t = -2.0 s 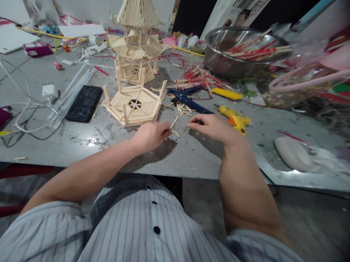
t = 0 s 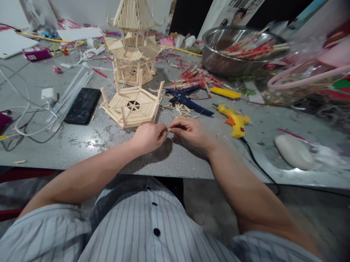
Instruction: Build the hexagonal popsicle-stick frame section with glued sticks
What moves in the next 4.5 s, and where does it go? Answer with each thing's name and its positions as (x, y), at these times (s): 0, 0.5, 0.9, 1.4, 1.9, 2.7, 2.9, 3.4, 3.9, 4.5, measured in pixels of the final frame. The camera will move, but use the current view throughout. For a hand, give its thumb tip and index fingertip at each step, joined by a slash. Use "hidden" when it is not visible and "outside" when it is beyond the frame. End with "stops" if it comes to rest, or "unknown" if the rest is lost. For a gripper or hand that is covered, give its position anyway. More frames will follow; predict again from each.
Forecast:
yellow hot glue gun: (234, 118) (234, 118) (234, 118) (234, 118) (234, 118) (234, 118) (234, 118) hidden hidden (212, 107)
short wooden stick piece: (168, 130) (168, 130) (169, 126) (168, 123) (169, 123) (169, 126) (167, 126) (167, 123) (168, 121) (166, 119)
left hand: (165, 131)/(162, 136) (161, 133)/(160, 137) (164, 130)/(165, 130) (165, 124)/(165, 127) (164, 125)/(165, 127) (164, 127)/(161, 134) (164, 128)/(161, 133) (161, 127)/(160, 134) (163, 125)/(163, 131) (163, 124)/(162, 128)
right hand: (169, 131)/(169, 133) (169, 126)/(172, 127) (168, 128)/(168, 128) (171, 124)/(169, 124) (169, 125)/(166, 110) (168, 124)/(171, 123) (179, 116)/(181, 117) (216, 110)/(214, 111) unknown

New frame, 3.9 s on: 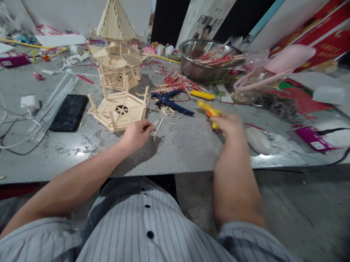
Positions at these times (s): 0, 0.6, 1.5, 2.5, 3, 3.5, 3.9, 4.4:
yellow hot glue gun: hidden (191, 109) (189, 118) stops

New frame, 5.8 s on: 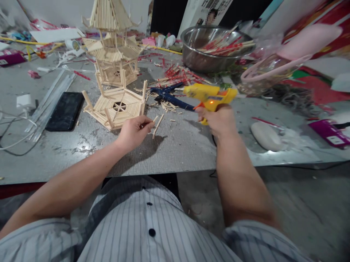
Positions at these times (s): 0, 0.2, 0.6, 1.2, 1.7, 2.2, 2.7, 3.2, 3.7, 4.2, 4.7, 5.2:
yellow hot glue gun: (209, 95) (233, 89) (218, 108) stops
short wooden stick piece: hidden hidden hidden hidden (172, 114) (158, 115) (155, 117) stops
right hand: (193, 107)/(200, 108) (224, 95)/(224, 103) (217, 104)/(222, 111) (174, 121)/(172, 122) (172, 118)/(171, 121) (156, 113)/(159, 117) stops

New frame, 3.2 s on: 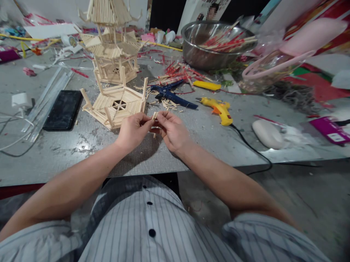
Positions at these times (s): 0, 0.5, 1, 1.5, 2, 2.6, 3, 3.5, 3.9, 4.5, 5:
short wooden stick piece: (154, 116) (153, 116) (153, 117) (153, 116) (153, 116) (152, 125) (150, 125) hidden hidden hidden hidden
short wooden stick piece: (156, 116) (155, 116) (155, 116) (155, 116) (155, 115) (154, 125) (152, 126) hidden hidden hidden hidden
left hand: (152, 121)/(150, 126) (152, 121)/(150, 127) (152, 121)/(150, 127) (152, 122)/(150, 128) (151, 121)/(150, 126) (147, 128)/(147, 130) (146, 129)/(144, 130) (144, 129)/(145, 130) (142, 129)/(144, 126) stops
right hand: (156, 113)/(158, 117) (156, 113)/(157, 118) (155, 113)/(157, 118) (155, 113)/(157, 118) (156, 112)/(158, 117) (184, 100)/(184, 102) (179, 106)/(174, 107) (189, 102)/(182, 97) (189, 102)/(179, 98) (177, 106)/(172, 102) (185, 104)/(179, 102)

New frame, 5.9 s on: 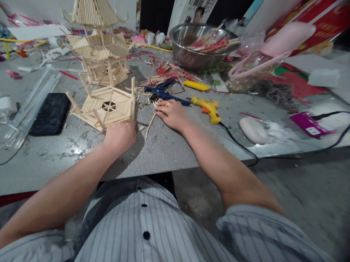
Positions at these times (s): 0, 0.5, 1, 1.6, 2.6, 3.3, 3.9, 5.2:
left hand: (131, 129)/(131, 130) (133, 126)/(137, 121) (137, 125)/(133, 133) (153, 147)/(143, 153) (153, 151)/(147, 154) (152, 151)/(146, 154) (146, 130)/(147, 128) (146, 124)/(142, 130)
right hand: (156, 113)/(153, 111) (164, 108)/(161, 111) (175, 100)/(174, 103) (174, 101)/(173, 106) (169, 99)/(165, 97) (161, 107)/(159, 108) (155, 122)/(154, 122) (174, 110)/(171, 108)

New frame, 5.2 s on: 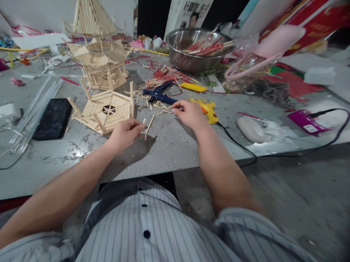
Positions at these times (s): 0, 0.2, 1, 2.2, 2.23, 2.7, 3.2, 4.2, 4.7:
yellow hot glue gun: (207, 108) (207, 108) (207, 108) (207, 108) (207, 108) (207, 108) (204, 104) (173, 108) (169, 109)
short wooden stick piece: (144, 122) (144, 122) (145, 123) (142, 121) (142, 120) (142, 120) (144, 121) (138, 117) (137, 116)
short wooden stick piece: (145, 122) (145, 122) (146, 123) (143, 120) (143, 120) (143, 120) (145, 121) (139, 117) (138, 116)
short wooden stick piece: hidden (168, 112) (165, 111) (146, 125) (148, 124) hidden hidden hidden hidden
left hand: (145, 126)/(141, 132) (144, 127)/(141, 132) (144, 127)/(141, 134) (142, 124)/(141, 130) (142, 125)/(141, 130) (141, 125)/(140, 131) (142, 126)/(140, 131) (138, 122)/(137, 130) (137, 121)/(136, 129)
right hand: (172, 111)/(169, 110) (172, 113)/(170, 112) (167, 113)/(166, 115) (147, 124)/(148, 123) (149, 123)/(150, 122) (199, 102)/(197, 98) (202, 108)/(202, 107) (168, 119)/(171, 118) (165, 121)/(170, 120)

